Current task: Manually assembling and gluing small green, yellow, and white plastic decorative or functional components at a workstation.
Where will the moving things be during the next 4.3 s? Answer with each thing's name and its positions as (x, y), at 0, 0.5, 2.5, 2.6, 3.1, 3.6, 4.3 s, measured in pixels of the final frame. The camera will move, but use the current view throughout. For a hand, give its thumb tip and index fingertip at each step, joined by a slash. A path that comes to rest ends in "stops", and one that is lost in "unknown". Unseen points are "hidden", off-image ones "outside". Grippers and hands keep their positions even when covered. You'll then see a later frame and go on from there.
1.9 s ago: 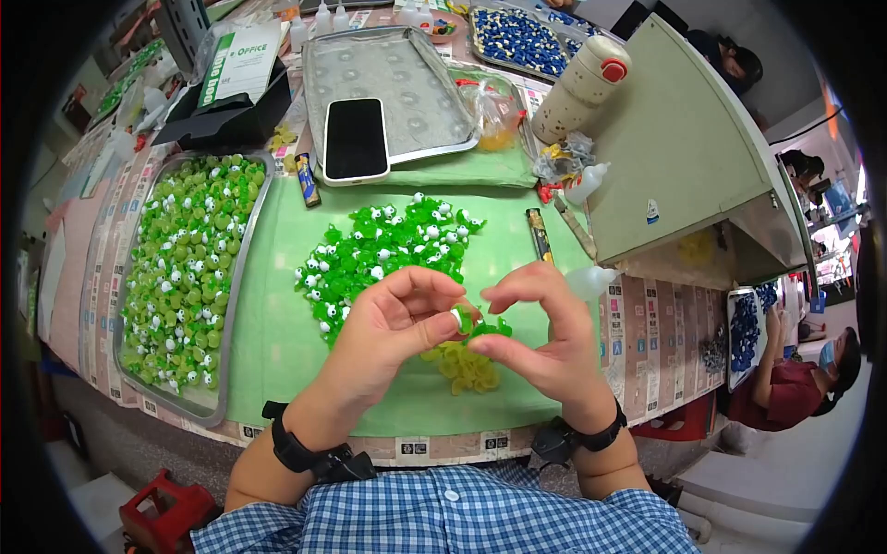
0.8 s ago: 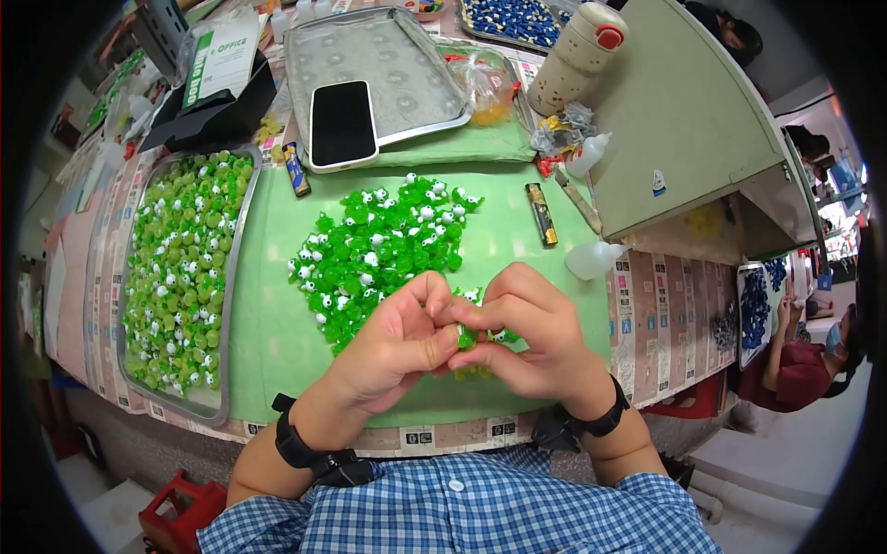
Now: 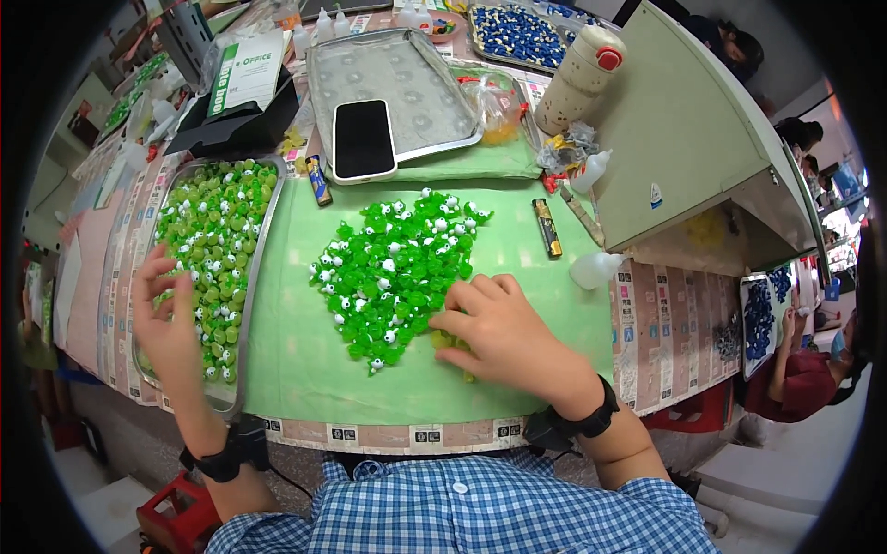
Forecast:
translucent white glue bottle: (593, 270) (593, 270) (537, 321) (539, 322) (548, 325) (560, 324) (561, 316)
yellow plastic shell: hidden (492, 300) (457, 287) stops
left hand: (190, 274)/(179, 258) (480, 297)/(488, 298) (470, 304)/(465, 263) (468, 308)/(467, 264) (468, 311)/(470, 269) (464, 313)/(472, 272) (468, 312)/(467, 266)
right hand: (449, 348)/(445, 328) (500, 318)/(509, 280) (505, 329)/(544, 285) (506, 331)/(543, 287) (518, 335)/(547, 287) (532, 336)/(561, 287) (537, 323)/(569, 278)

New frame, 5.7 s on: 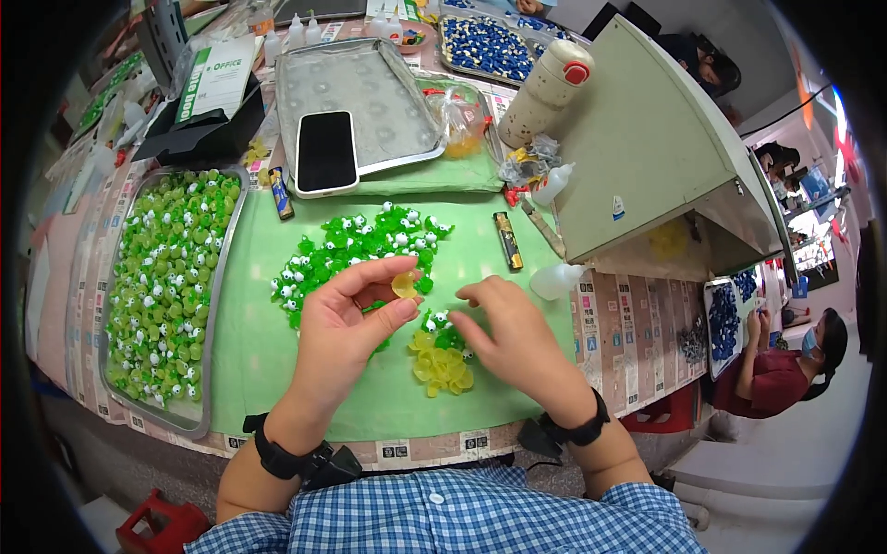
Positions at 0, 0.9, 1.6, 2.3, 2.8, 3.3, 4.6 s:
yellow plastic shell: (405, 285) (426, 302) (434, 305) (445, 362) (445, 354) (298, 282) hidden
green turtle body with white head: (438, 323) (434, 304) (436, 312) (446, 365) (447, 357) (302, 286) hidden
left hand: (414, 307)/(410, 260) (437, 322)/(439, 279) (435, 324)/(431, 280) (448, 362)/(411, 344) (447, 348)/(410, 336) (299, 293)/(270, 293) (408, 310)/(429, 296)
right hand: (469, 313)/(477, 299) (454, 310)/(453, 295) (453, 320)/(457, 305) (447, 389)/(451, 350) (447, 378)/(446, 341) (462, 325)/(470, 287) (614, 297)/(649, 265)

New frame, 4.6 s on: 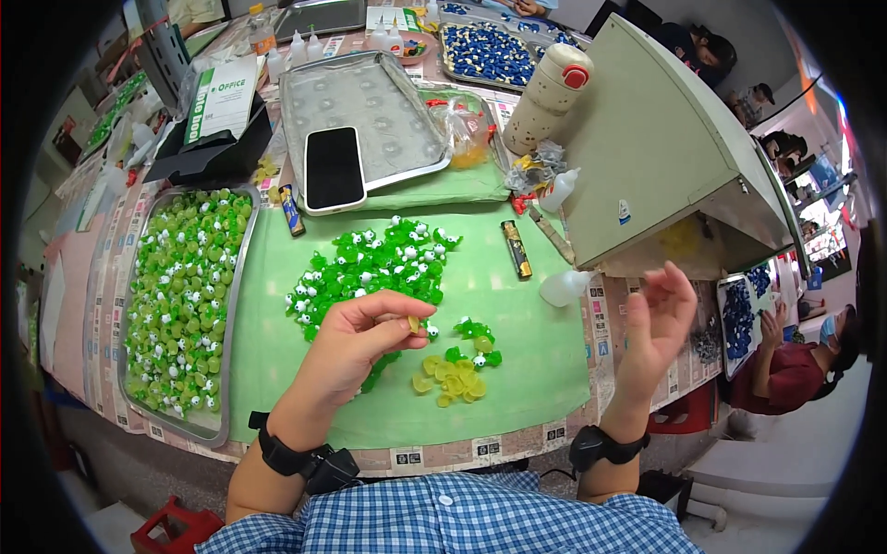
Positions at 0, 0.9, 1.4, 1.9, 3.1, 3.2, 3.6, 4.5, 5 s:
translucent white glue bottle: (563, 288) (540, 318) (510, 341) (504, 341) (519, 339) (519, 339) (530, 334) (533, 278) (533, 278)
yellow plastic shell: (414, 324) (411, 311) (419, 314) (419, 313) (422, 315) (422, 315) (424, 320) (404, 299) (412, 306)
green turtle body with white head: hidden hidden hidden hidden hidden hidden (460, 324) (456, 326) (446, 305)
left hand: (412, 321)/(433, 306) (416, 324)/(425, 292) (432, 333)/(429, 292) (427, 332)/(426, 289) (427, 335)/(429, 292) (427, 335)/(429, 291) (430, 341)/(435, 297) (409, 320)/(407, 277) (422, 325)/(419, 283)
right hand: (619, 299)/(653, 264) (532, 324)/(553, 270) (486, 348)/(513, 301) (480, 348)/(506, 305) (503, 349)/(527, 302) (502, 349)/(526, 302) (523, 343)/(541, 293) (477, 324)/(494, 292) (468, 310)/(461, 288)

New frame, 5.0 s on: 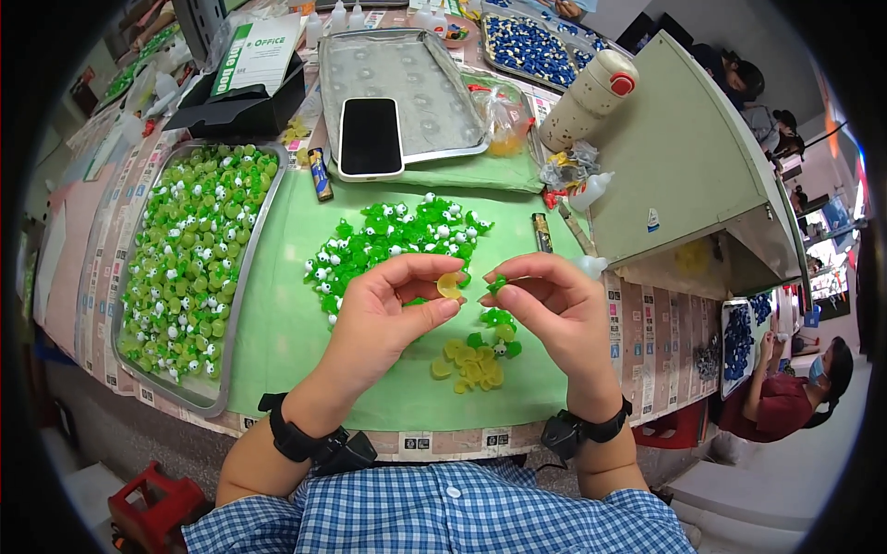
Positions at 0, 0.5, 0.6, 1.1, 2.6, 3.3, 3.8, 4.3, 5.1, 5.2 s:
translucent white glue bottle: (589, 269) (589, 269) (589, 269) (589, 269) (589, 269) (589, 269) (589, 269) (589, 269) (613, 258) (580, 267)
yellow plastic shell: (449, 285) (455, 291) (455, 292) (460, 300) (473, 358) hidden hidden hidden hidden hidden
green turtle body with white head: (495, 287) (477, 290) (471, 292) (474, 299) (479, 358) hidden hidden hidden hidden hidden
yellow plastic shell: hidden hidden hidden hidden hidden hidden (455, 331) (452, 320) (448, 300) (449, 291)
left hand: (457, 306)/(458, 263) (462, 314)/(466, 271) (461, 313)/(466, 271) (468, 320)/(476, 280) (475, 357)/(436, 335) (170, 270)/(156, 275) (420, 316)/(417, 288) (477, 315)/(484, 294) (449, 300)/(459, 279) (454, 307)/(461, 275)
right hand: (505, 296)/(501, 273) (494, 298)/(497, 282) (490, 301)/(495, 289) (481, 300)/(498, 298) (465, 384)/(478, 346) (500, 313)/(500, 295) (472, 334)/(473, 327) (500, 317)/(499, 304) (584, 271)/(594, 239) (568, 286)/(579, 248)

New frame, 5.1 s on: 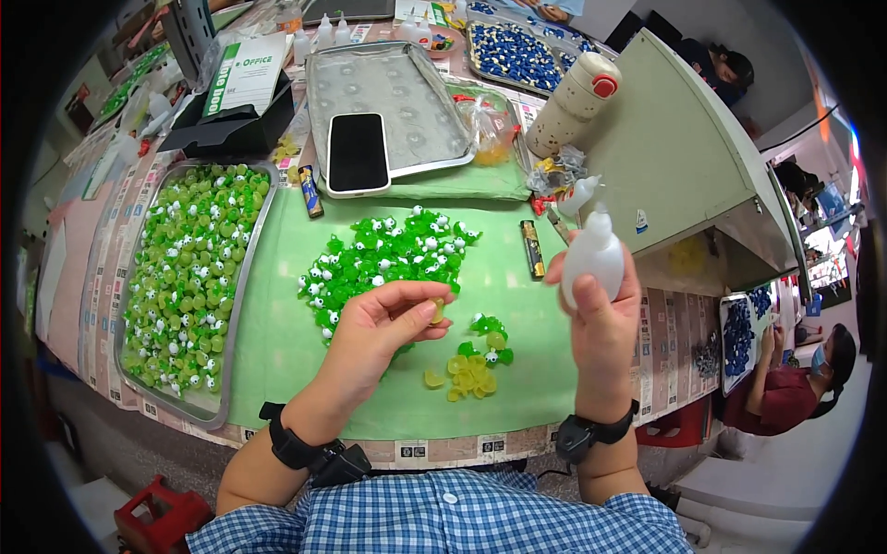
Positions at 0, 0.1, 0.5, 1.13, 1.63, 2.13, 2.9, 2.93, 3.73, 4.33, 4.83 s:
translucent white glue bottle: (592, 263) (560, 275) (527, 336) (515, 339) (518, 342) (538, 335) (535, 331) (540, 331) (600, 296) (573, 296) (573, 296)
yellow plastic shell: (437, 310) (437, 302) (440, 304) (437, 306) (439, 306) (439, 305) (437, 306) (438, 306) (439, 307) (432, 306) (423, 297)
left hand: (436, 311)/(447, 290) (442, 317)/(448, 285) (448, 325)/(446, 284) (448, 323)/(445, 287) (447, 327)/(449, 285) (448, 325)/(449, 284) (447, 328)/(448, 284) (447, 328)/(449, 285) (446, 329)/(450, 287) (415, 312)/(444, 283) (400, 304)/(431, 276)
right hand: (568, 277)/(578, 244) (551, 293)/(563, 254) (496, 343)/(531, 300) (485, 344)/(516, 303) (488, 348)/(511, 310) (511, 343)/(541, 298) (513, 336)/(538, 296) (515, 336)/(539, 295) (615, 302)/(611, 263) (581, 303)/(622, 269) (462, 317)/(453, 297)

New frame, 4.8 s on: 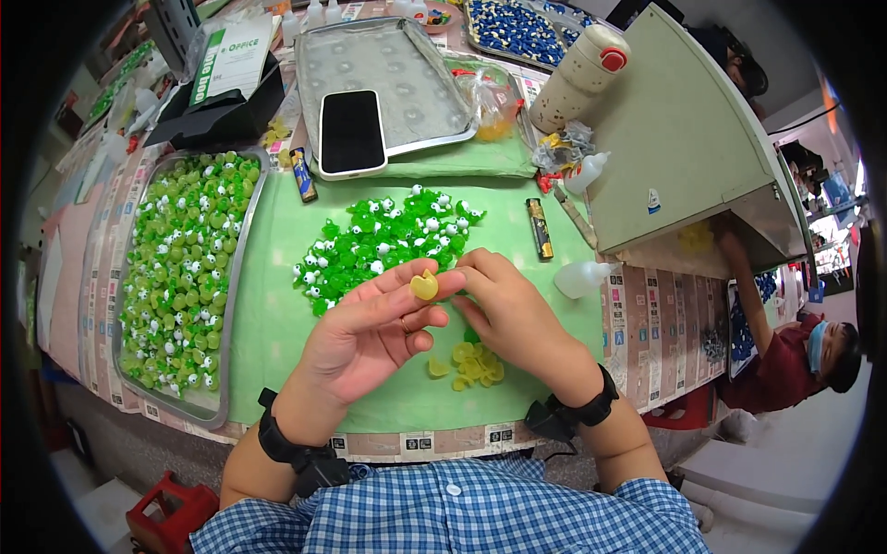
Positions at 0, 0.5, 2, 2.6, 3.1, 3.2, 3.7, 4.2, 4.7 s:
yellow plastic shell: (424, 285) (435, 284) (446, 308) (457, 303) (460, 311) (462, 314) hidden hidden hidden
green turtle body with white head: (490, 292) (493, 277) (451, 309) (458, 310) (463, 317) (468, 322) (484, 334) (472, 329) (439, 331)
left hand: (399, 294)/(432, 261) (422, 298)/(438, 259) (455, 328)/(462, 289) (462, 324)/(454, 275) (462, 321)/(465, 313) (459, 318)/(467, 316) (470, 332)/(483, 329) (467, 325)/(480, 304) (428, 300)/(447, 288)
right hand: (466, 302)/(457, 281) (501, 287)/(494, 256) (474, 318)/(476, 303) (475, 318)/(479, 301) (474, 335)/(479, 311) (474, 346)/(484, 308) (479, 356)/(490, 322) (469, 352)/(481, 326) (455, 354)/(464, 315)

